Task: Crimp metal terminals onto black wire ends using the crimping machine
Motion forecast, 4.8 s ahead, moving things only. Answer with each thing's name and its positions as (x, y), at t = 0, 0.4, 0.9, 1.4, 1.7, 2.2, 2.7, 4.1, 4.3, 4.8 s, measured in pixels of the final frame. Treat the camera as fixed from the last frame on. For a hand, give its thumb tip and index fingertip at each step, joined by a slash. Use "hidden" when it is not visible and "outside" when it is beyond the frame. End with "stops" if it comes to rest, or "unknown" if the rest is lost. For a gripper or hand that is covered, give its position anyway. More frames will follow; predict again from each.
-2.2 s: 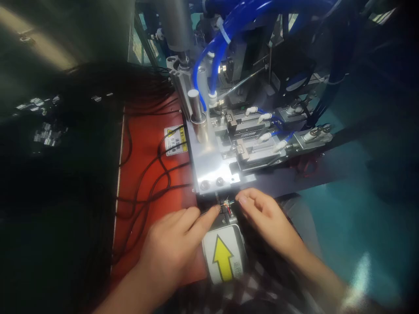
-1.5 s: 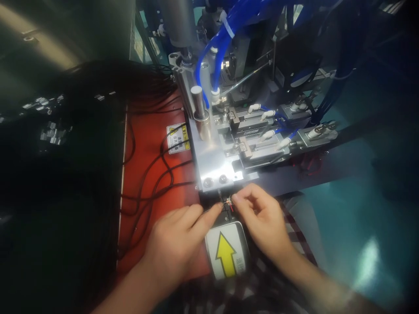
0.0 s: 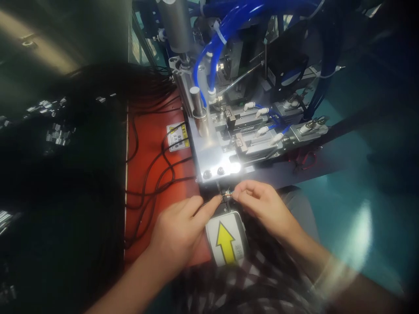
black cable with stripped wire ends: (223, 198) (222, 199) (223, 198) (223, 199) (219, 200) (213, 201) (199, 212) (199, 209) (199, 210) (199, 212)
left hand: (205, 212)/(218, 198) (203, 211)/(218, 197) (204, 212)/(219, 199) (207, 212)/(219, 198) (205, 211)/(216, 202) (202, 207)/(207, 206) (179, 215)/(183, 216) (171, 216)/(187, 207) (172, 216)/(186, 208) (173, 237)/(190, 208)
right hand: (234, 195)/(238, 202) (231, 188)/(233, 195) (228, 187)/(236, 200) (231, 188)/(237, 203) (234, 189)/(237, 201) (233, 189)/(238, 201) (233, 190)/(238, 201) (234, 191)/(240, 203) (234, 191)/(240, 203) (239, 189)/(246, 203)

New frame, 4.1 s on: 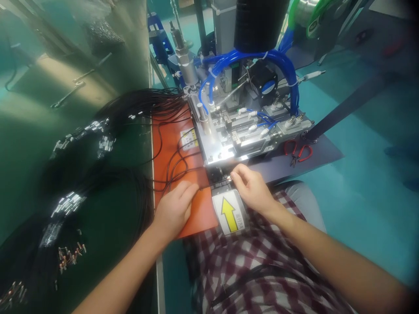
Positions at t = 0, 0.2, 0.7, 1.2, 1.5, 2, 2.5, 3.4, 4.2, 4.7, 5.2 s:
black cable with stripped wire ends: (206, 187) (206, 187) (206, 188) (205, 188) (204, 187) (193, 168) stops
black cable with stripped wire ends: hidden hidden hidden hidden hidden hidden hidden hidden hidden (212, 253) (233, 237)
left hand: (187, 194)/(198, 189) (187, 194)/(197, 190) (189, 209)/(200, 186) (187, 208)/(199, 189) (188, 204)/(196, 185) (184, 186)/(193, 170) (184, 186)/(194, 169) (180, 189)/(189, 158) (180, 178)/(191, 156) (203, 274)/(208, 271) (219, 258)/(219, 263)
right hand: (232, 174)/(238, 183) (232, 173)/(238, 183) (236, 172)/(243, 184) (256, 195)/(259, 201) (263, 212)/(266, 218) (252, 247)/(257, 250) (244, 258)/(254, 257) (194, 303)/(187, 303) outside (228, 262)/(222, 256) (252, 231)/(252, 232)

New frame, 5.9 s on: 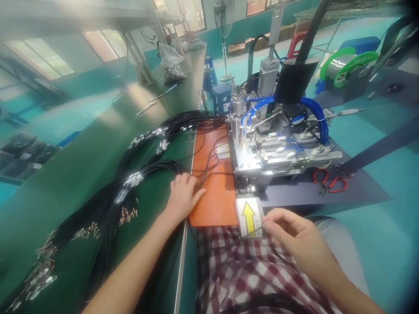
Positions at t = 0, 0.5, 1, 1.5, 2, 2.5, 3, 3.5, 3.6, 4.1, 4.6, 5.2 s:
black cable with stripped wire ends: (249, 234) (248, 233) (246, 231) (253, 201) (248, 204) (244, 204) (244, 205) (245, 206) (244, 207) (245, 205) (242, 205) (248, 211)
left hand: (204, 188)/(198, 186) (207, 180)/(204, 184) (209, 184)/(204, 178) (257, 202)/(252, 207) (254, 201)/(249, 209) (250, 202)/(244, 208) (249, 200)/(244, 208) (249, 202)/(244, 209) (249, 202)/(244, 209) (249, 203)/(249, 203) (246, 200)/(242, 208) (255, 211)/(247, 215)
right hand: (263, 221)/(266, 229) (257, 223)/(260, 230) (253, 220)/(257, 228) (267, 202)/(266, 201) (262, 197)/(260, 202) (253, 201)/(256, 207) (259, 210)/(252, 209) (253, 205)/(255, 209) (252, 205)/(255, 210) (250, 208)/(257, 216) (250, 210)/(253, 215) (254, 207)/(259, 215)

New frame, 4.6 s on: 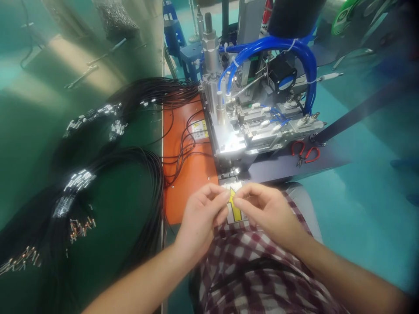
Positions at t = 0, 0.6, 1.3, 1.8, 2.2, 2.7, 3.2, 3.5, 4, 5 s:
black cable with stripped wire ends: (227, 197) (233, 204) (229, 197) (228, 194) (229, 196) (229, 197) (231, 199) (232, 201) (234, 200) (233, 179)
left hand: (231, 191)/(226, 200) (242, 204)/(233, 209) (234, 194)/(230, 202) (231, 192)/(227, 200) (234, 195)/(227, 201) (234, 195)/(228, 201) (235, 198)/(229, 206) (237, 198)/(231, 205) (237, 198)/(230, 207) (232, 182)/(233, 183)
right hand: (235, 201)/(239, 206) (241, 199)/(246, 206) (238, 194)/(240, 198) (233, 193)/(236, 199) (234, 195)/(238, 200) (235, 196)/(239, 201) (236, 199)/(241, 203) (238, 199)/(243, 205) (241, 193)/(241, 201) (241, 173)/(244, 180)

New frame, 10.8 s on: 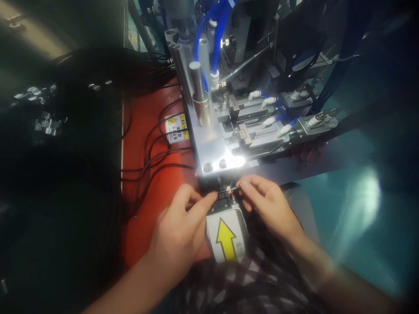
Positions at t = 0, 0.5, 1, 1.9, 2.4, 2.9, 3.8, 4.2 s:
right hand: (238, 181)/(239, 193) (235, 183)/(238, 195) (234, 184)/(235, 191) (230, 180)/(234, 193) (232, 184)/(234, 191) (229, 182)/(236, 194) (235, 187)/(238, 197) (237, 190)/(240, 197)

